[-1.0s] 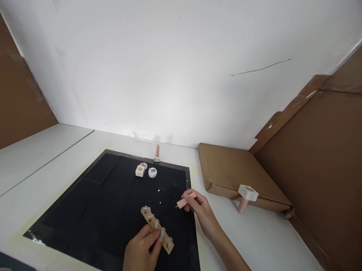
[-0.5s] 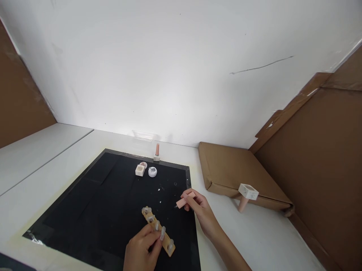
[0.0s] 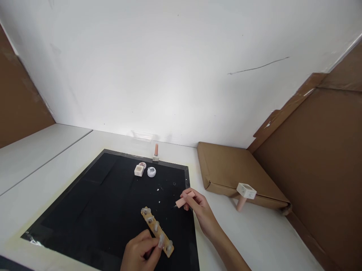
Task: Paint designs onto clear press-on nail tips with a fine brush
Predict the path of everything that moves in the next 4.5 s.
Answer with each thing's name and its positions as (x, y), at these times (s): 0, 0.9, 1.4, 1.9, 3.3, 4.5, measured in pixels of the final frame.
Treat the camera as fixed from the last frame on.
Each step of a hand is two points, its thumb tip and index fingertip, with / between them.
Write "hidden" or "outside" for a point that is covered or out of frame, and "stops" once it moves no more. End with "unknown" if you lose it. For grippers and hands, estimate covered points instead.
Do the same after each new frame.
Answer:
pink-handled nail polish brush: (184, 199) (167, 217) (171, 214) (175, 213) (173, 159) (167, 143)
clear nail tip on a small metal stand: (161, 240) (127, 220) (133, 203) (141, 195) stops
open square white polish bottle: (139, 170) (139, 170) (139, 170) (139, 170) (140, 130) (150, 131)
left hand: (160, 240)/(163, 250) (129, 223)/(132, 217) (132, 202)/(133, 207) (133, 194)/(139, 194) (136, 122)/(141, 129) (145, 121)/(151, 129)
right hand: (181, 193)/(177, 188) (163, 212)/(160, 212) (167, 207)/(163, 205) (172, 205)/(167, 202) (170, 153)/(168, 159) (167, 147)/(159, 133)

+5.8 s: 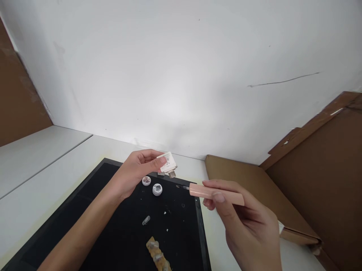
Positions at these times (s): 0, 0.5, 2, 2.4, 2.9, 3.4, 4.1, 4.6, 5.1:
pink-handled nail polish brush: (214, 194) (250, 209) (273, 235) (272, 236) (271, 235) (271, 235) (307, 260) hidden (283, 270)
clear nail tip on a small metal stand: (146, 221) (146, 221) (146, 221) (146, 221) (146, 221) (146, 222) (180, 183) (184, 204) (184, 203)
open square white polish bottle: (168, 163) (165, 171) hidden (148, 193) (146, 194) (146, 194) hidden hidden hidden
left hand: (168, 156)/(172, 158) (169, 165)/(163, 168) unknown
right hand: (211, 188)/(201, 185) (255, 192)/(231, 203) (267, 208)/(247, 231) (266, 210)/(248, 236) (268, 208)/(246, 232) (271, 212)/(245, 235) (310, 251)/(262, 226) unknown

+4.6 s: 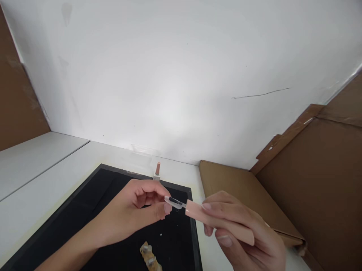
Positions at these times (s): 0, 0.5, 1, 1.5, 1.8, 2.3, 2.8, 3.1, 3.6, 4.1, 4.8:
pink-handled nail polish brush: (215, 220) (210, 219) (211, 220) (217, 216) (212, 211) (207, 214) (207, 213) (207, 215) (207, 214) (218, 215) (223, 229)
left hand: (172, 204)/(171, 208) (169, 200)/(171, 207) (168, 198)/(169, 205) (165, 195)/(171, 202) (164, 195)/(172, 202) (168, 195)/(171, 202) (169, 195)/(170, 204) (169, 196)/(169, 206) (169, 196)/(170, 206) (170, 199)/(171, 206) (167, 196)/(168, 201)
right hand: (216, 226)/(206, 210) (208, 220)/(200, 211) (205, 217)/(198, 214) (207, 211)/(201, 210) (206, 207)/(200, 206) (203, 214)/(196, 206) (201, 210)/(194, 205) (202, 215)/(196, 210) (201, 211)/(194, 208) (216, 217)/(205, 206) (214, 222)/(206, 218)

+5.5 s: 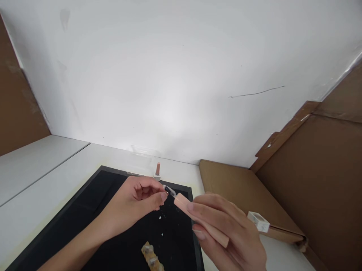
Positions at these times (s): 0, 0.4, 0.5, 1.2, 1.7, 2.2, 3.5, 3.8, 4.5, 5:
pink-handled nail polish brush: (199, 218) (203, 221) (196, 218) (208, 226) (225, 222) (210, 222) (219, 229) (214, 226) (208, 194) (194, 206)
clear nail tip on a small metal stand: (169, 190) (168, 189) (168, 189) (169, 193) (168, 199) (172, 198) (170, 193) (169, 191) (163, 182) (169, 194)
left hand: (168, 193)/(169, 198) (168, 193)/(168, 198) (168, 193)/(168, 197) (166, 192)/(167, 197) (163, 193)/(163, 196) (167, 201)/(161, 200) (167, 205)/(158, 209) (166, 202)/(157, 204) (167, 181)/(167, 185) (168, 191)/(170, 195)
right hand: (200, 215)/(187, 210) (202, 216)/(189, 208) (198, 215)/(186, 212) (204, 221)/(193, 217) (218, 216)/(211, 207) (202, 219)/(195, 208) (208, 218)/(202, 215) (206, 218)/(198, 213) (199, 190)/(195, 193) (187, 200)/(183, 203)

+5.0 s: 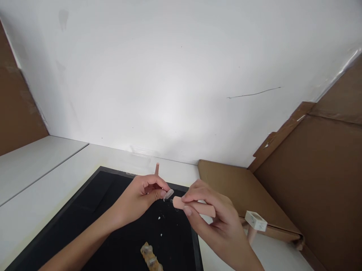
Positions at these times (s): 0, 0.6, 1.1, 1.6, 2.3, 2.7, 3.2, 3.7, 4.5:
pink-handled nail polish brush: (193, 206) (195, 213) (198, 215) (199, 215) (204, 201) (203, 217) (204, 214) (205, 217) (199, 224)
clear nail tip on a small metal stand: (169, 194) (170, 197) (172, 198) (173, 200) (172, 203) (170, 196) (170, 192) stops
right hand: (187, 200)/(183, 203) (189, 204)/(186, 209) (191, 204)/(187, 212) (192, 206)/(189, 213) (196, 198)/(192, 198) (194, 208)/(191, 210) (196, 209)/(192, 208) (195, 214)/(191, 213) (193, 220)/(186, 221)

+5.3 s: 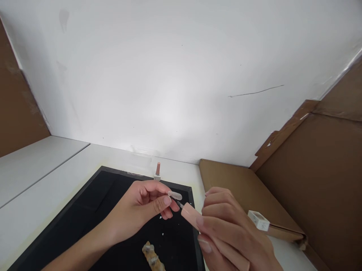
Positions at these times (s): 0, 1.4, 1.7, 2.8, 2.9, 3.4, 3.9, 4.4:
pink-handled nail polish brush: (212, 236) (209, 231) (211, 234) (220, 235) (222, 236) (217, 233) (223, 238) (207, 239)
clear nail tip on a small metal stand: (175, 196) (175, 194) (175, 194) (173, 194) (173, 194) (171, 198) (170, 202) (172, 202)
left hand: (177, 197)/(175, 201) (176, 196)/(176, 201) (176, 197)/(177, 201) (173, 194)/(175, 200) (173, 193)/(175, 200) (174, 195)/(175, 205) (174, 197)/(175, 209) (172, 196)/(173, 204)
right hand: (201, 224)/(194, 227) (204, 220)/(196, 228) (204, 223)/(196, 230) (212, 216)/(206, 227) (213, 217)/(206, 225) (211, 220)/(205, 231) (211, 222)/(205, 229) (202, 226)/(196, 235)

